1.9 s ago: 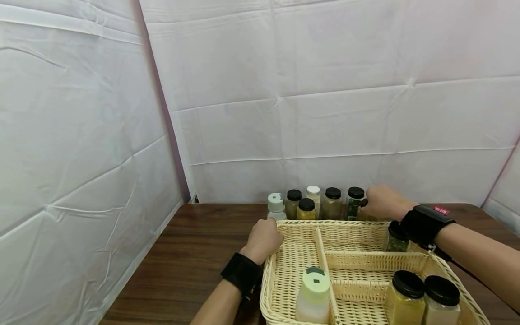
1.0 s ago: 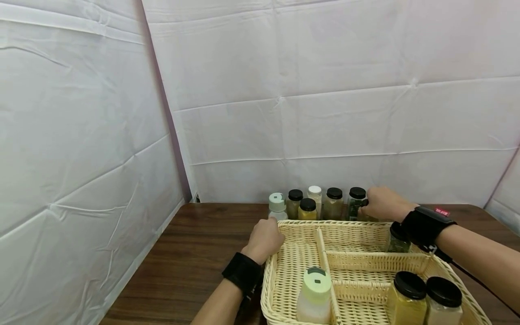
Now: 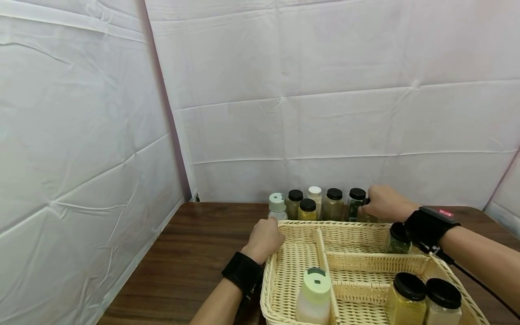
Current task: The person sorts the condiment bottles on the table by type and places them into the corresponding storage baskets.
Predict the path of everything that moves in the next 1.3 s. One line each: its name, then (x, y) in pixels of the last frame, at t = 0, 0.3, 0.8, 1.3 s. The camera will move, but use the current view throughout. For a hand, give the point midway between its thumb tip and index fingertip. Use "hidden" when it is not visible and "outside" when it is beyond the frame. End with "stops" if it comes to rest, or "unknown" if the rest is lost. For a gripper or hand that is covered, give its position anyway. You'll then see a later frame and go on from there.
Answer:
right hand: (363, 210) (363, 204) (365, 196) unknown

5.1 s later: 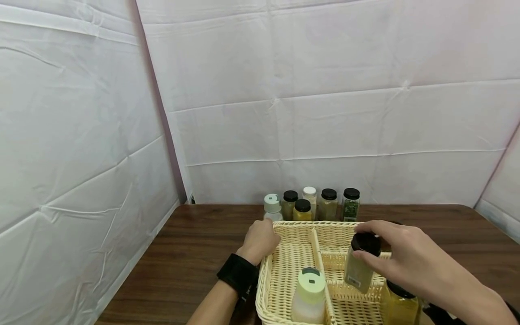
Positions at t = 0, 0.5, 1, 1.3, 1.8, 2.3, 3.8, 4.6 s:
black-lidded jar of beige powder: (362, 263) (368, 272) (370, 275) (371, 285) (370, 293) (371, 297) stops
right hand: (352, 240) (354, 251) (357, 253) (358, 263) (358, 274) (359, 280) stops

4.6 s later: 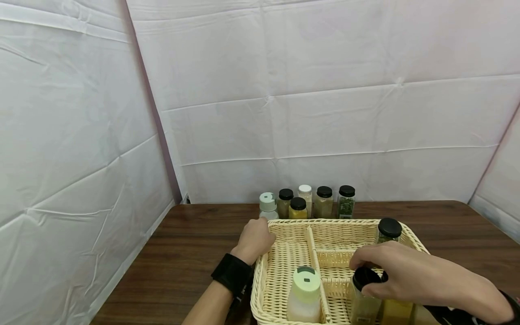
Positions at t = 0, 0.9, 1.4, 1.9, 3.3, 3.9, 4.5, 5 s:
left hand: (271, 231) (271, 231) (271, 231) (271, 231) (269, 235) (260, 217) (260, 202) (259, 187)
right hand: (355, 280) (390, 216) (405, 203) (396, 222) (384, 224) stops

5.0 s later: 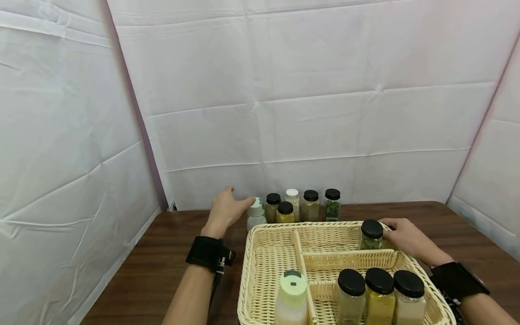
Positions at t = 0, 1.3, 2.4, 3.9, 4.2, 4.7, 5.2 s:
white bottle with pale blue-green cap: (256, 215) (256, 215) (253, 214) (252, 204) (256, 205) (266, 214) (268, 219)
left hand: (246, 192) (262, 204) (259, 207) (258, 192) (263, 193) (272, 203) (274, 207)

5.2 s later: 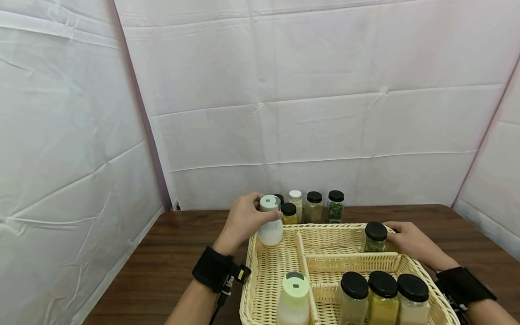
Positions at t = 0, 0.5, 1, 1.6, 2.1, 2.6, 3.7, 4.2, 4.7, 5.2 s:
white bottle with pale blue-green cap: (271, 220) (276, 234) (280, 245) (284, 254) (288, 262) (289, 267) stops
left hand: (277, 208) (284, 220) (288, 231) (291, 240) (295, 251) (296, 256) (296, 258) (298, 241) (293, 221) (286, 208)

